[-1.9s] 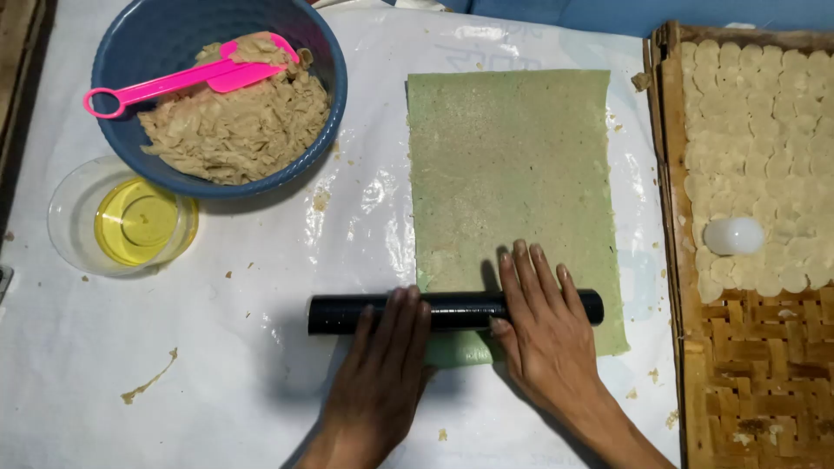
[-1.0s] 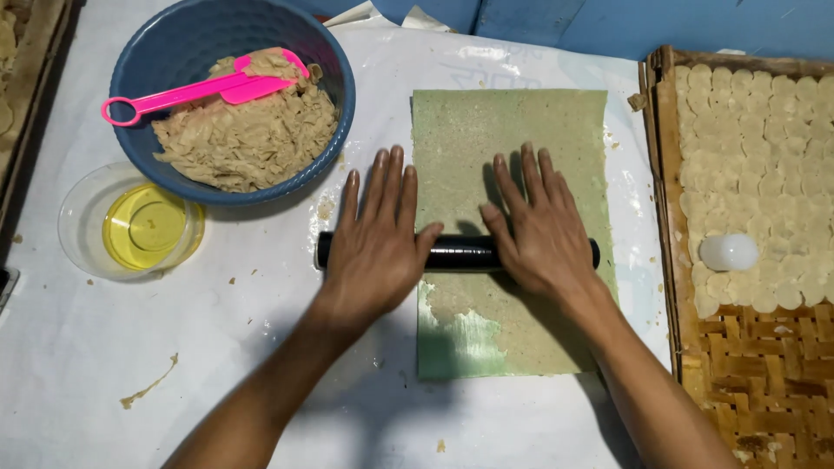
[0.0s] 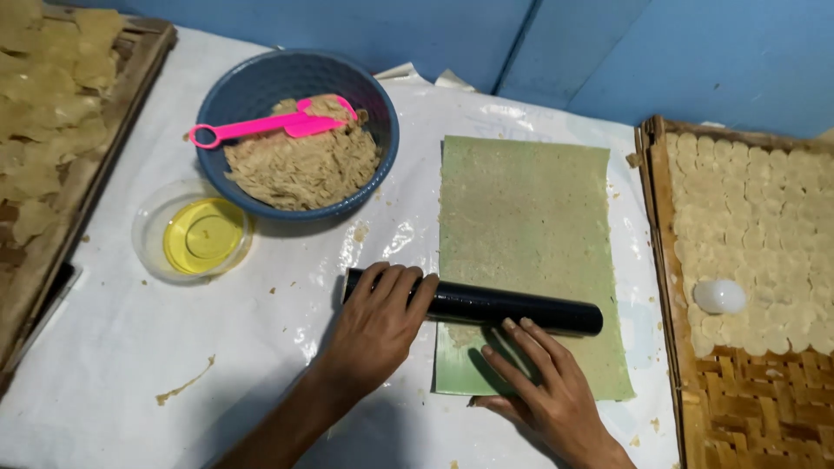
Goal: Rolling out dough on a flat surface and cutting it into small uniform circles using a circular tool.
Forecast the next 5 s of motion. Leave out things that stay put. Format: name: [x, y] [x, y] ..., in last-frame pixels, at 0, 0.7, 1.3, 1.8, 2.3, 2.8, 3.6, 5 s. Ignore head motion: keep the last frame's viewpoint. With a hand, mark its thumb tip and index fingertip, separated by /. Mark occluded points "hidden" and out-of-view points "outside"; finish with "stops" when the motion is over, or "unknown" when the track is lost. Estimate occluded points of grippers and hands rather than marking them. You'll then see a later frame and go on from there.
black rolling pin: [473, 304] [473, 270] [476, 267] [477, 263] [473, 253] [456, 214] [470, 261] [470, 268]
left hand: [414, 303]/[429, 274] [401, 285]/[390, 301] [398, 282]/[402, 292] [415, 273]/[412, 271] [408, 262]/[413, 256] [412, 238]/[404, 204] [423, 276]/[425, 238] [443, 253]/[428, 205]
right hand: [477, 405]/[486, 349] [306, 177]/[303, 176] [309, 151]/[323, 131] [352, 161]/[352, 149] [376, 135]/[374, 123] [460, 300]/[448, 294] [480, 337]/[456, 296] [519, 215]/[535, 176]

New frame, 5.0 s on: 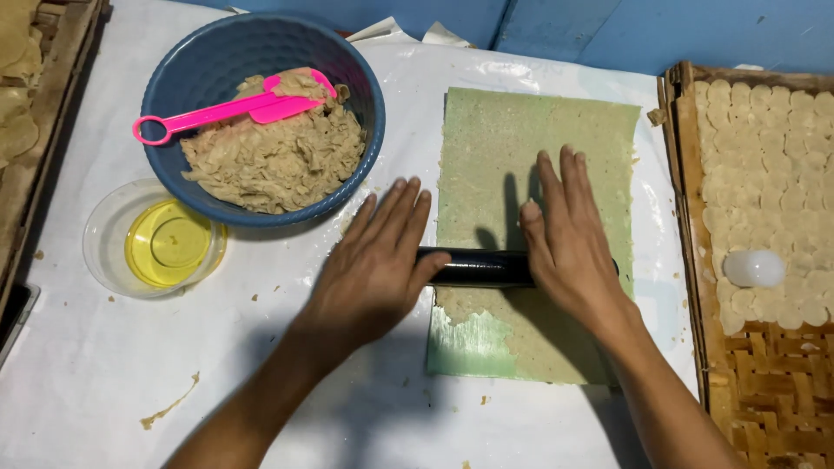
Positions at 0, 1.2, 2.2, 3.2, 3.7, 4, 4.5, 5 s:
black rolling pin: [474, 268] [478, 374] [481, 299] [484, 347] [481, 368] [498, 304] [497, 294] [500, 344]
left hand: [443, 255]/[421, 197] [423, 414]/[417, 378] [441, 282]/[414, 221] [441, 365]/[417, 309] [423, 395]/[420, 344] [446, 328]/[440, 285] [467, 286]/[431, 227] [461, 379]/[443, 318]
right hand: [529, 206]/[545, 155] [523, 448]/[537, 393] [505, 291]/[520, 231] [504, 397]/[521, 338] [537, 425]/[546, 358] [519, 251]/[526, 211] [479, 265]/[501, 206] [505, 367]/[523, 304]

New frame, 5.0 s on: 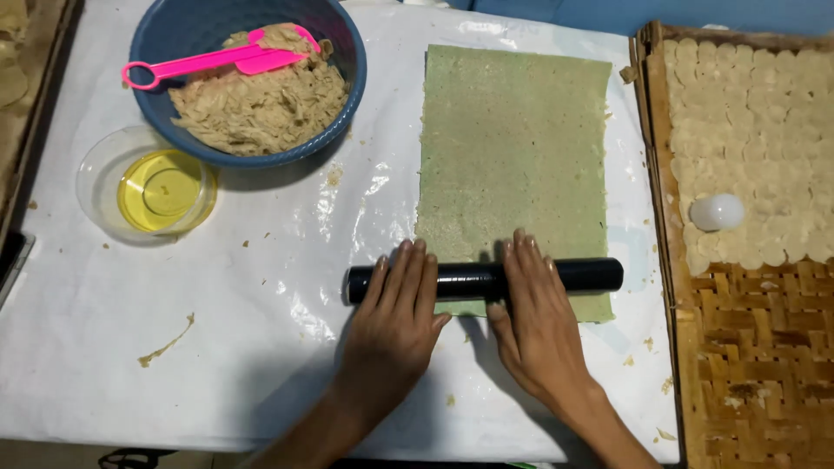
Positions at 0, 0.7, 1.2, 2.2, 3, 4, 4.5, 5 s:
black rolling pin: [485, 280] [497, 256] [493, 254] [487, 235] [464, 190] [486, 252] [479, 243] [481, 242]
left hand: [449, 315]/[431, 256] [439, 274]/[452, 235] [452, 267]/[434, 262] [441, 258]/[421, 232] [423, 226]/[399, 189] [449, 268]/[452, 227] [457, 251]/[442, 187] [460, 246]/[433, 188]
right hand: [489, 300]/[507, 243] [313, 89]/[323, 77] [328, 81]/[336, 80] [374, 80]/[375, 56] [479, 276]/[475, 263] [514, 241]/[529, 201] [505, 211]/[518, 166] [505, 220]/[532, 171]

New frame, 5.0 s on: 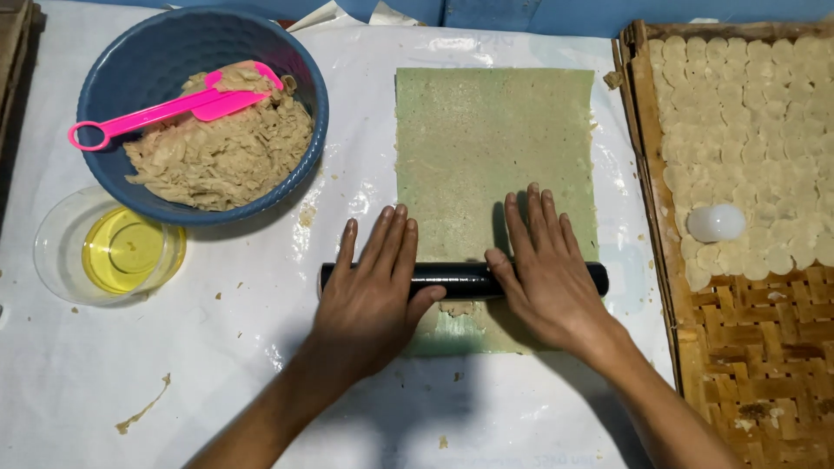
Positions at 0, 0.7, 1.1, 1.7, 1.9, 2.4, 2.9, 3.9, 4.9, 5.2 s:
black rolling pin: [464, 280] [466, 321] [472, 362] [479, 419] [480, 424] [480, 422] [474, 422] [482, 412] [472, 338] [472, 291]
left hand: [441, 290]/[409, 227] [429, 299]/[400, 239] [436, 387]/[413, 332] [439, 446]/[429, 430] [436, 445]/[426, 425] [439, 440]/[430, 402] [435, 444]/[408, 420] [456, 431]/[463, 384] [455, 353]/[426, 290] [447, 247]/[418, 189]
right hand: [488, 254]/[513, 196] [514, 292]/[526, 237] [525, 378]/[542, 323] [503, 426]/[492, 382] [488, 436]/[472, 400] [488, 345]/[481, 324] [448, 396]/[424, 370] [517, 363]/[503, 318] [503, 313]/[517, 253] [505, 213]/[530, 164]

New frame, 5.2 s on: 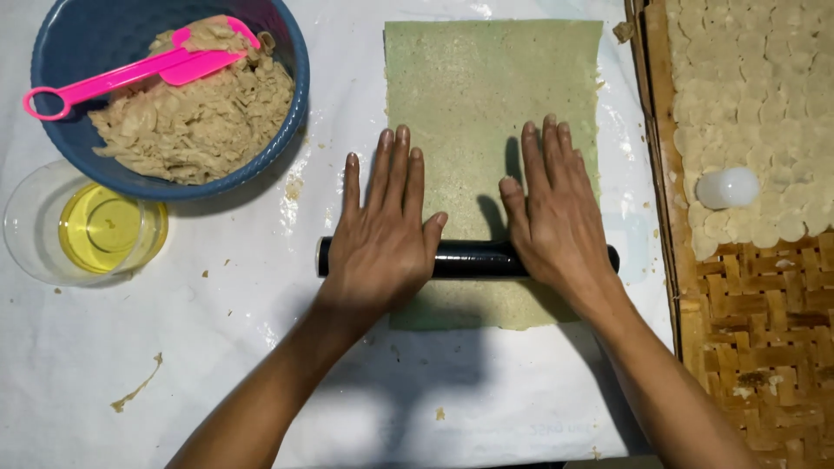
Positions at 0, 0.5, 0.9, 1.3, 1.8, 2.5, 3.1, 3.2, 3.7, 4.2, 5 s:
black rolling pin: [468, 259] [466, 331] [475, 373] [474, 385] [469, 384] [459, 382] [460, 377] [460, 377] [459, 376] [459, 380] [464, 392]
left hand: [442, 213]/[411, 151] [442, 367]/[418, 309] [441, 412]/[417, 379] [435, 404]/[406, 372] [433, 405]/[402, 376] [421, 405]/[392, 379] [421, 401]/[393, 376] [420, 400]/[392, 377] [419, 400]/[390, 376] [419, 404]/[391, 379] [429, 412]/[399, 378]
right hand: [505, 178]/[533, 124] [512, 335]/[523, 279] [542, 427]/[543, 373] [596, 341]/[608, 329] [602, 326]/[591, 321] [579, 323]/[564, 325] [581, 310]/[568, 309] [577, 312]/[562, 313] [553, 315]/[544, 319] [589, 332]/[585, 312] [510, 385]/[500, 371]

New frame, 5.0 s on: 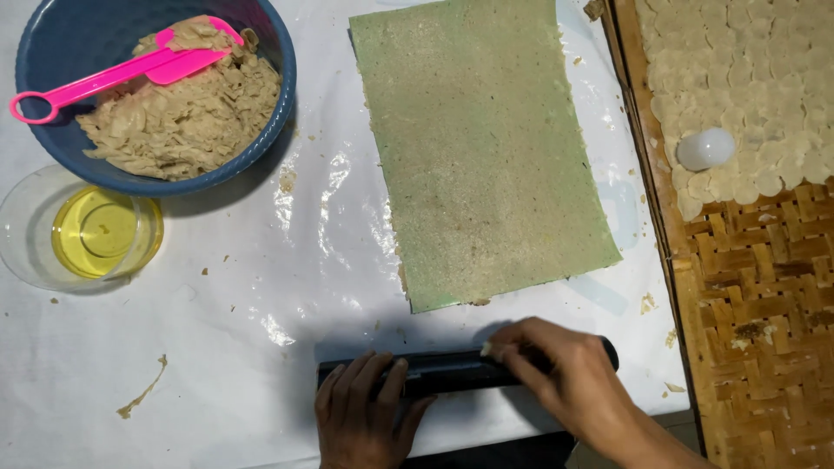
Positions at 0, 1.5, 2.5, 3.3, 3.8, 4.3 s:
right hand: [509, 357]/[498, 344] [460, 322]/[433, 286] [396, 317]/[384, 277] [399, 264]/[385, 233] [429, 308]/[405, 290] [442, 294]/[446, 284]

